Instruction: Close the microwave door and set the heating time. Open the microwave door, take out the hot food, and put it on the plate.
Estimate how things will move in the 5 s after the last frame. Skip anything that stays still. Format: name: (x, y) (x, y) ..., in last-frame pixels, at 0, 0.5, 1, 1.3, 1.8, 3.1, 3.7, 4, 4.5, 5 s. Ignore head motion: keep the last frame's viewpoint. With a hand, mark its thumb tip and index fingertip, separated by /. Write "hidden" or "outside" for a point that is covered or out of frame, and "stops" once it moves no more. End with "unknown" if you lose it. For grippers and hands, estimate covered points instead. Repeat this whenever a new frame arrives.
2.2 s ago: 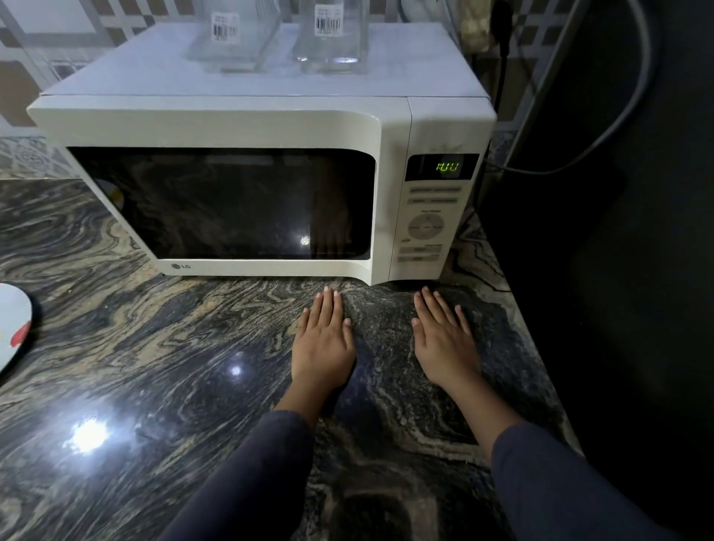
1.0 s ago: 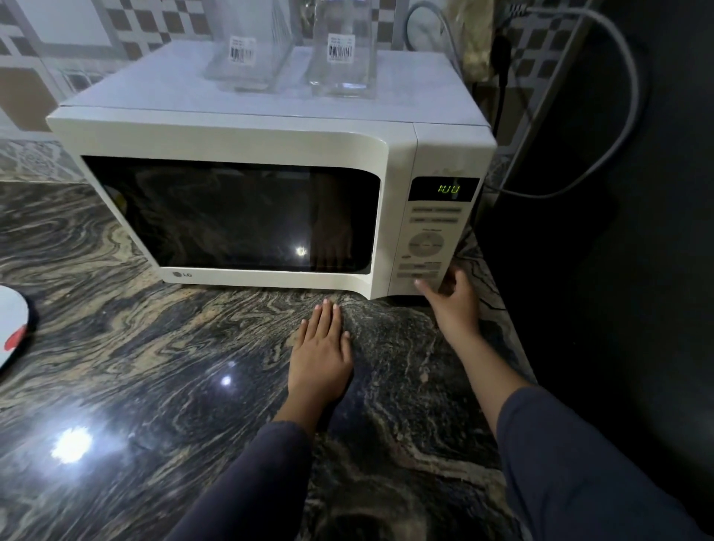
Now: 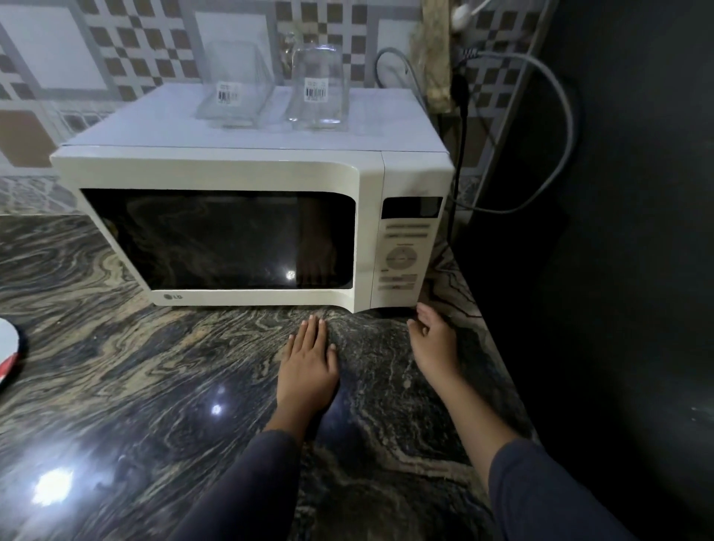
white microwave door: (229, 234) (229, 234) (237, 237) (237, 238) (231, 265) outside outside outside outside outside
left hand: (332, 342)/(321, 314) (332, 342)/(321, 314) (363, 250)/(367, 261) (358, 241)/(359, 263) (343, 299)/(344, 317) outside outside outside outside outside
right hand: (410, 319)/(417, 303) (403, 355)/(405, 331) (402, 369)/(400, 371) (400, 379)/(399, 368) (400, 364)/(405, 333) outside outside outside outside outside

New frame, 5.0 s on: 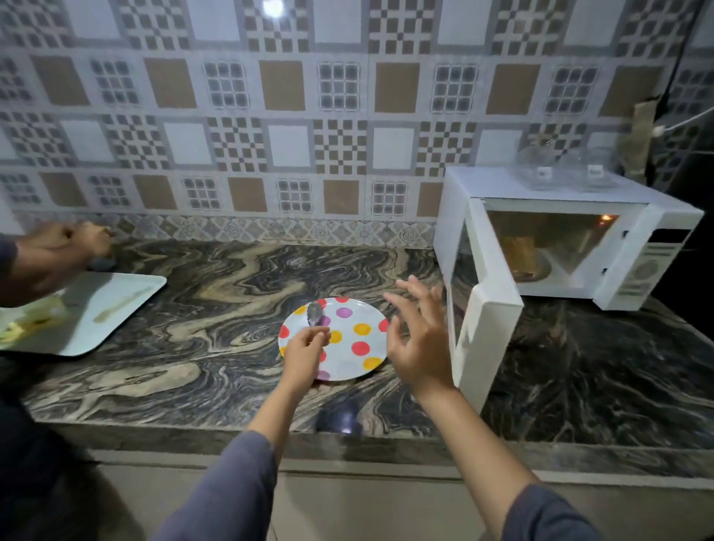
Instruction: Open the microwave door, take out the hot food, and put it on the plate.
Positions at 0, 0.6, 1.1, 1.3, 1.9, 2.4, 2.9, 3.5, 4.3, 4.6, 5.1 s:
polka dot plate: (337, 338) (337, 340) (331, 361) (320, 390) outside outside outside (598, 372) (565, 350) stops
metal tongs: (314, 318) (314, 318) (314, 318) (314, 318) (314, 318) (314, 318) (314, 318) (314, 318) (314, 318) (314, 318) (518, 342)
left hand: (321, 337)/(330, 334) (287, 344)/(288, 341) (276, 357)/(277, 341) (262, 379)/(262, 360) (297, 517)/(307, 481) outside (617, 479)/(610, 450) (538, 348)/(531, 335) (509, 341)/(503, 333) (510, 339)/(505, 333) (509, 328)/(507, 328)
right hand: (400, 314)/(387, 294) (387, 335)/(388, 328) (390, 353)/(386, 341) (388, 388)/(386, 368) outside outside outside (678, 374)/(675, 378) (613, 339)/(615, 341) (566, 321)/(563, 320) (556, 343)/(556, 345)

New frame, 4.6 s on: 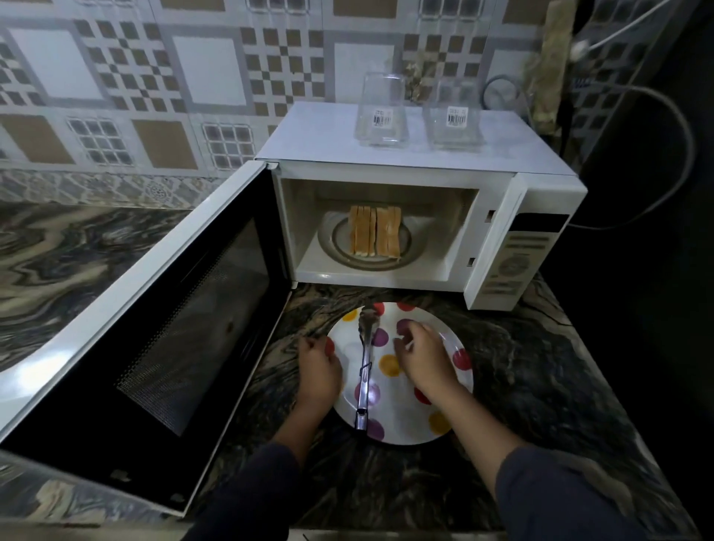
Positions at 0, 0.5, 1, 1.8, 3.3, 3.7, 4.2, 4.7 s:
metal tongs: (365, 368) (363, 349) (382, 325) (347, 335) (396, 260) (402, 256) (399, 251) (402, 246)
left hand: (327, 356)/(329, 345) (325, 342)/(328, 340) (373, 277)/(383, 296) (339, 263)/(343, 283) (312, 356)/(305, 324) (311, 353)/(305, 322) (313, 354)/(306, 334) (311, 352)/(304, 322)
right hand: (396, 336)/(399, 332) (379, 365)/(380, 367) (392, 360)/(397, 349) (340, 359)/(344, 360) (392, 280)/(412, 284) (401, 279)/(419, 282) (399, 265)/(418, 266) (405, 265)/(416, 269)

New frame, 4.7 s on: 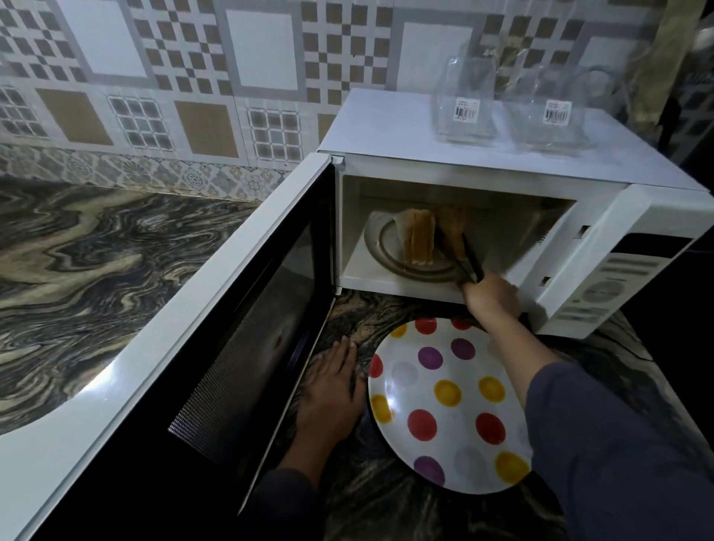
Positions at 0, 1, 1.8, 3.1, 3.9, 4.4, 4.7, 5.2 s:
metal tongs: (463, 257) (518, 398) (538, 449) (424, 251) (439, 266) (468, 390) (485, 423) (480, 434)
stack of bread slices: (452, 229) (509, 348) (519, 388) hidden (520, 385) stops
stack of bread slices: (417, 235) (417, 235) (417, 235) (420, 236) (436, 249) (458, 351) (479, 379) (479, 383)
left hand: (361, 373)/(351, 335) (361, 376)/(348, 342) (357, 375)/(347, 345) (363, 383)/(354, 361) (362, 378)/(348, 342) (363, 380)/(349, 344) (361, 382)/(347, 350) (360, 406)/(345, 373)
right hand: (466, 279)/(477, 283) (518, 433)/(532, 440) (536, 488)/(574, 495) (412, 266)/(434, 268) (435, 287)/(454, 285) (461, 415)/(483, 408) (476, 453)/(503, 451) (464, 464)/(506, 462)

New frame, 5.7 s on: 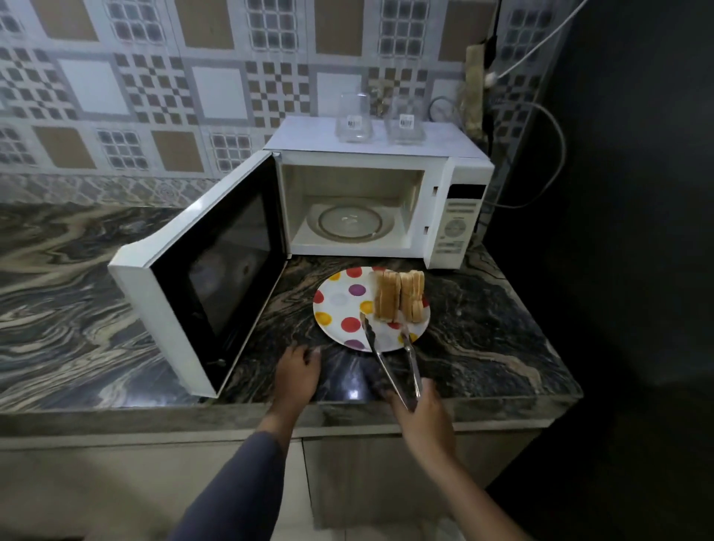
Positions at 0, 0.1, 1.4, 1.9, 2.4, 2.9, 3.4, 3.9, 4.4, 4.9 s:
metal tongs: (394, 363) (391, 354) (364, 340) (358, 333) (368, 356) (359, 323) (362, 337) (363, 334) (362, 346) (362, 346)
left hand: (317, 348)/(310, 345) (338, 339)/(348, 350) (341, 331)/(349, 329) (333, 328)/(342, 326) (361, 319)/(367, 321) (319, 267)/(327, 279) (307, 323)/(300, 306) (307, 321)/(300, 306) (313, 298)/(312, 297) (317, 311)/(320, 305)
right hand: (389, 388)/(412, 388) (390, 395)/(404, 399) (396, 410)/(396, 392) (406, 408)/(407, 389) (364, 367)/(363, 361) (343, 296)/(349, 303) (344, 301)/(351, 308) (345, 290)/(351, 286) (423, 247)/(423, 248) (426, 310)/(422, 310)

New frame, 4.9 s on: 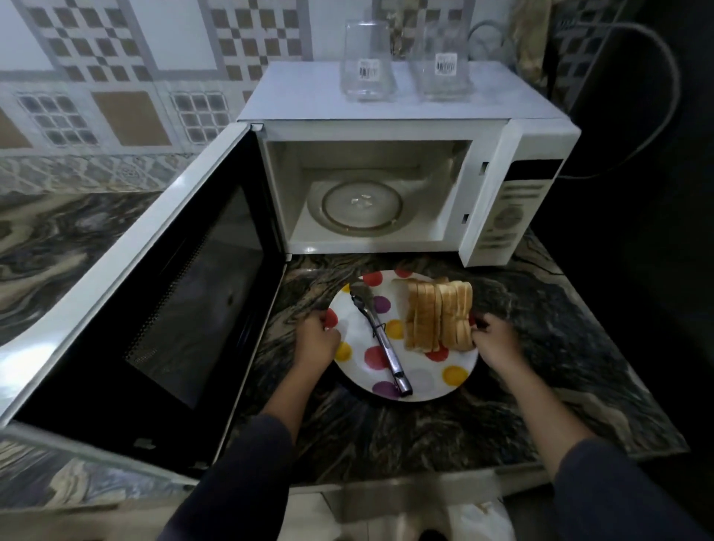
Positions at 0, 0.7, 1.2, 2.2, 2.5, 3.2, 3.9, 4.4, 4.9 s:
polka dot plate: (400, 334) (401, 349) (419, 415) outside outside outside (100, 341) (114, 341) (77, 343)
left hand: (329, 335)/(333, 324) (327, 338)/(318, 314) (327, 415)/(320, 375) outside outside outside (18, 342)/(40, 318) (34, 339)/(58, 319) (24, 321)/(40, 293)
right hand: (469, 328)/(463, 326) (477, 345)/(474, 330) (512, 409)/(506, 381) outside outside (27, 465)/(32, 432) (173, 330)/(173, 321) (169, 341)/(177, 329) (146, 348)/(167, 326)

